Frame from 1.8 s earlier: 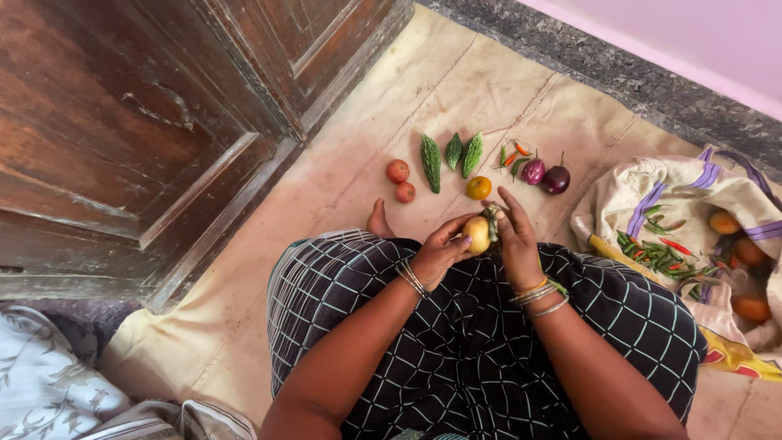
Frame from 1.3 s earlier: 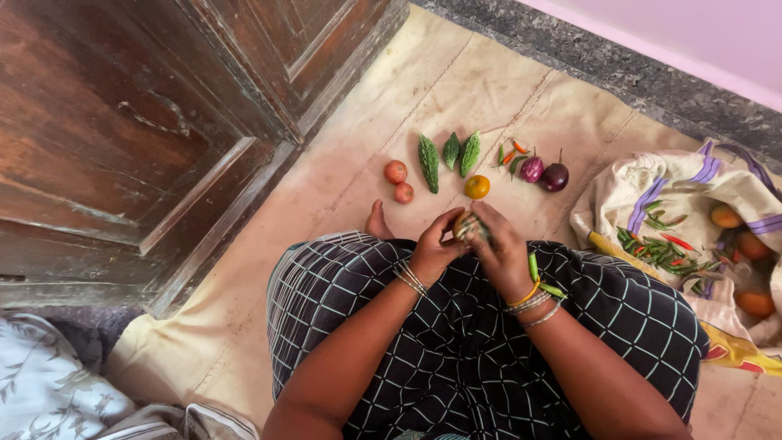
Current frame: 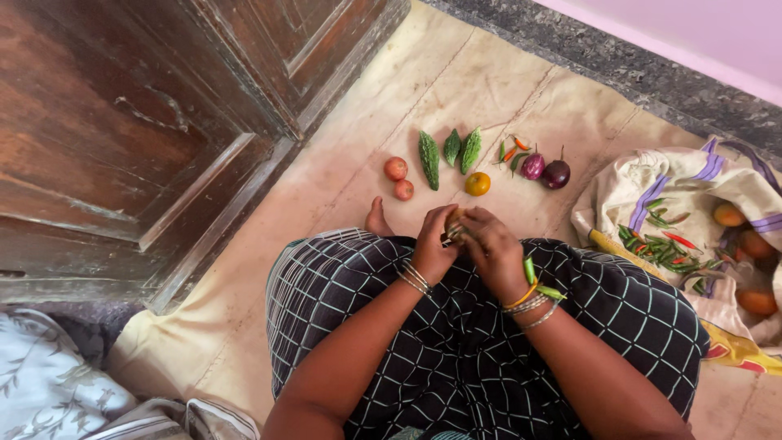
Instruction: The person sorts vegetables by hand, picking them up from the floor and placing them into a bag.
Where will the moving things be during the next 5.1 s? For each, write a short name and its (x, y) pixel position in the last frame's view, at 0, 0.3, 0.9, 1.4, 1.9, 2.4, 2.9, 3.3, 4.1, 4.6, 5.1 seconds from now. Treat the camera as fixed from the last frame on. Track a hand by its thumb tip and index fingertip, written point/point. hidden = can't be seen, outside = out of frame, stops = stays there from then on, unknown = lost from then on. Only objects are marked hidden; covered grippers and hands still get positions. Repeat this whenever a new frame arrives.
yellow potato: (455, 222) (468, 235) (472, 231) (464, 223) (450, 216) (452, 214) (469, 224) (449, 216) (450, 217) (456, 224) (466, 226)
small checked cloth: (457, 230) (483, 225) (485, 222) (483, 221) (466, 229) (465, 229) (492, 225) (447, 235) (450, 239) (479, 228) (488, 223)
left hand: (461, 241)/(457, 205) (476, 255)/(466, 214) (475, 249)/(468, 214) (464, 238)/(461, 207) (447, 220)/(446, 204) (444, 217)/(442, 204) (456, 225)/(460, 212) (437, 213)/(442, 209) (440, 214)/(448, 210) (446, 219)/(451, 211) (451, 225)/(462, 214)
right hand: (468, 233)/(469, 216) (487, 220)/(480, 210) (490, 220)/(483, 207) (485, 221)/(483, 208) (471, 233)/(470, 221) (470, 233)/(471, 218) (497, 219)/(493, 205) (461, 244)/(458, 231) (463, 247)/(459, 233) (479, 230)/(481, 212) (488, 222)/(490, 204)

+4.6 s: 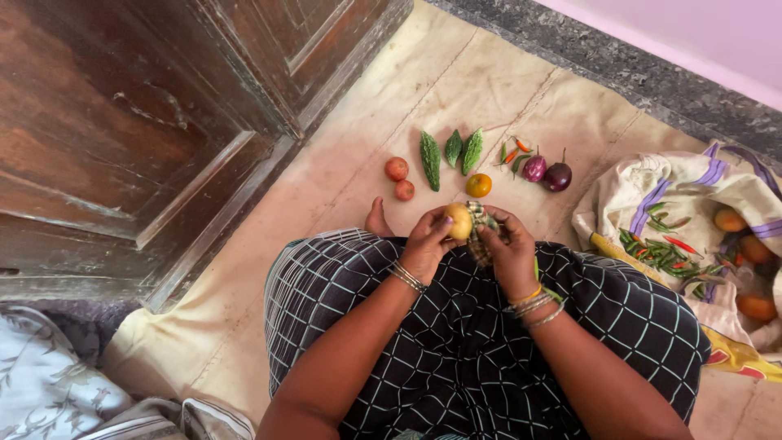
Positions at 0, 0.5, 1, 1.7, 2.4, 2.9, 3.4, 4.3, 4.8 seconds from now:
small checked cloth: (480, 227) (489, 223) (487, 220) (485, 219) (487, 214) (490, 223) (493, 207) (480, 211) (475, 224)
left hand: (447, 218)/(452, 210) (452, 224)/(463, 213) (447, 219)/(460, 208) (454, 226)/(462, 213) (466, 236)/(467, 212) (462, 236)/(466, 210) (463, 238)/(464, 210) (467, 242)/(467, 211) (460, 232)/(454, 204)
right hand: (480, 230)/(482, 211) (489, 221)/(492, 203) (487, 222)/(491, 205) (487, 224)/(491, 201) (497, 229)/(494, 206) (508, 209)/(485, 202) (498, 213)/(497, 196) (479, 235)/(468, 210) (457, 246)/(469, 208)

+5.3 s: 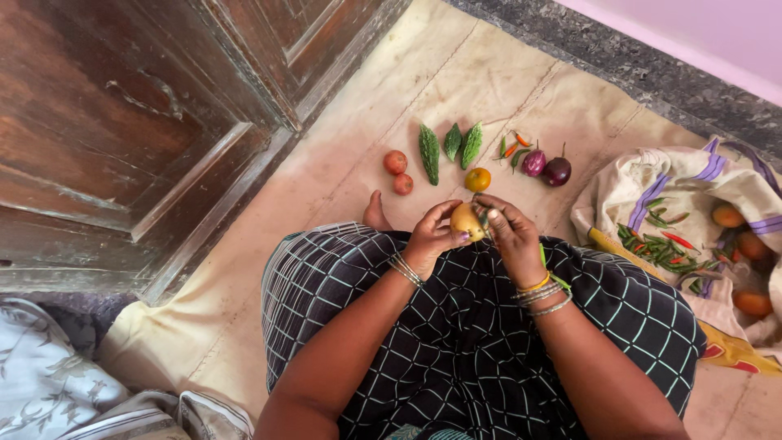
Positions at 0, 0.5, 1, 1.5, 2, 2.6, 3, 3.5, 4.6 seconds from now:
yellow potato: (467, 221) (462, 218) (450, 210) (448, 209) (462, 216) (462, 220) (443, 209) (446, 207) (462, 223)
small checked cloth: (484, 220) (488, 213) (466, 214) (465, 216) (494, 214) (491, 214) (461, 223) (460, 225) (493, 216)
left hand: (465, 235)/(461, 203) (463, 234)/(457, 198) (456, 228)/(449, 193) (451, 223)/(443, 199) (460, 226)/(455, 198) (461, 229)/(453, 206) (440, 207)/(442, 201) (440, 207)/(447, 198) (448, 212)/(465, 212)
right hand: (488, 214)/(481, 197) (478, 222)/(478, 193) (469, 238)/(456, 209) (466, 242)/(456, 211) (485, 217)/(477, 200) (483, 221)/(475, 203) (459, 245)/(452, 220) (460, 247)/(453, 221) (482, 220)/(477, 206)

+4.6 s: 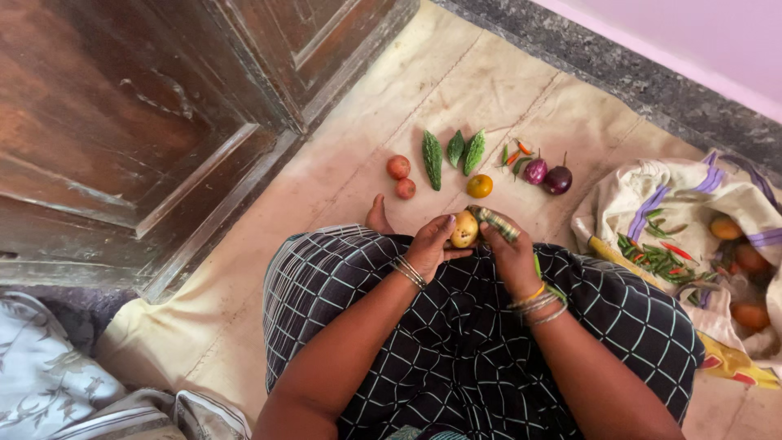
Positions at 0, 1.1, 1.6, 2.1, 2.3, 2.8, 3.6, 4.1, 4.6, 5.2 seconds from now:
yellow potato: (463, 229) (459, 230) (460, 230) (461, 229) (451, 222) (449, 217) (467, 222) (460, 222) hidden hidden
small checked cloth: (494, 222) (472, 224) (470, 224) (486, 224) (469, 228) (467, 227) (496, 215) (479, 221) (470, 225) (478, 225)
left hand: (450, 218)/(466, 218) (452, 221)/(460, 218) (448, 216)/(454, 213) (450, 219)/(451, 214) (441, 213)/(445, 215) (441, 212)/(446, 207) (451, 220)/(461, 206) (450, 220)/(460, 205) (447, 216)/(458, 203) (454, 222)/(462, 212)
right hand: (483, 226)/(478, 212) (463, 242)/(468, 218) (470, 239)/(464, 220) (483, 227)/(476, 213) (460, 246)/(464, 218) (463, 246)/(462, 222) (488, 228)/(489, 206) (476, 238)/(472, 218) (471, 244)/(465, 225) (476, 240)/(473, 223)

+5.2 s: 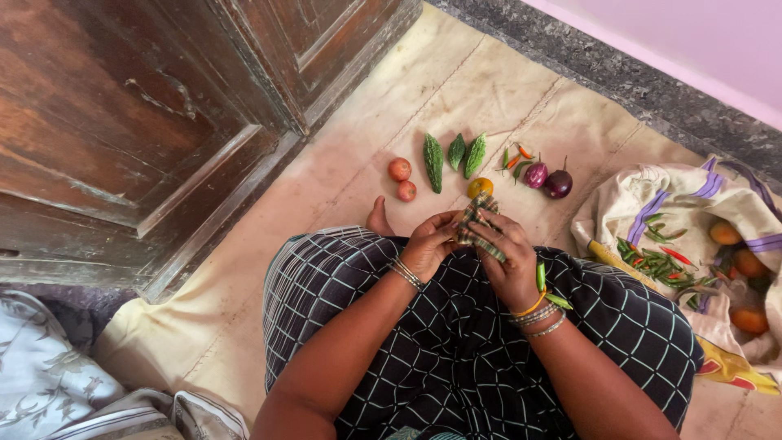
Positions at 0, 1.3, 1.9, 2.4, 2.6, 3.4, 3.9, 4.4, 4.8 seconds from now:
small checked cloth: (480, 226) (479, 224) (470, 228) (468, 229) (476, 226) (490, 228) (496, 224) (484, 223) (473, 226)
left hand: (456, 224)/(464, 214) (447, 218)/(460, 211) (446, 216)/(459, 211) (443, 211)/(457, 210) (446, 216)/(462, 217) (446, 216)/(458, 215) (457, 224)/(466, 214) (467, 241)/(472, 221) (458, 228)/(461, 218)
right hand: (479, 242)/(475, 224) (480, 247)/(472, 225) (472, 250)/(465, 228) (469, 250)/(465, 227) (476, 245)/(471, 223) (487, 229)/(483, 215) (490, 227)/(487, 212) (481, 236)/(480, 218) (474, 243)/(471, 226)

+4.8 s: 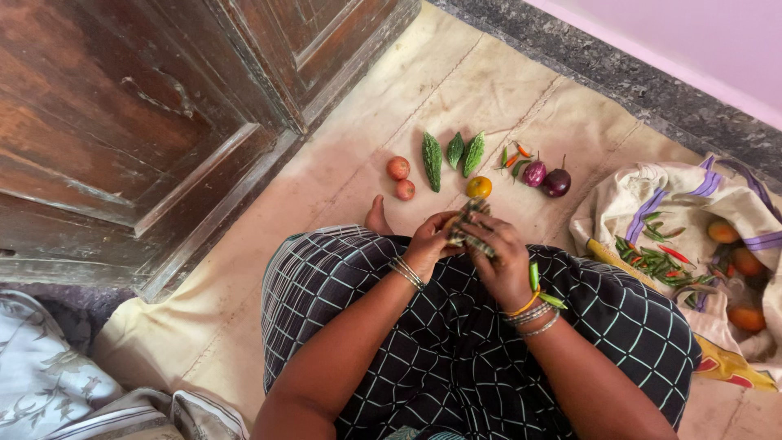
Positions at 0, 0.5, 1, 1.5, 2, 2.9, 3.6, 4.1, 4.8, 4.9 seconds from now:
small checked cloth: (472, 225) (476, 225) (489, 224) (482, 226) (471, 226) (492, 223) (463, 227) (474, 223) (484, 223) (469, 227)
left hand: (457, 227)/(460, 216) (463, 244)/(459, 215) (463, 237)/(454, 209) (455, 226)/(454, 212) (448, 217)/(450, 214) (456, 226)/(456, 217) (448, 217)/(452, 212) (444, 218)/(445, 203) (439, 214)/(446, 210) (435, 212)/(445, 210)
right hand: (473, 242)/(470, 225) (477, 239)/(473, 221) (484, 228)/(480, 216) (467, 242)/(477, 216) (470, 243)/(468, 222) (485, 226)/(476, 215) (466, 253)/(457, 230) (472, 240)/(472, 217) (478, 236)/(476, 216) (467, 245)/(464, 223)

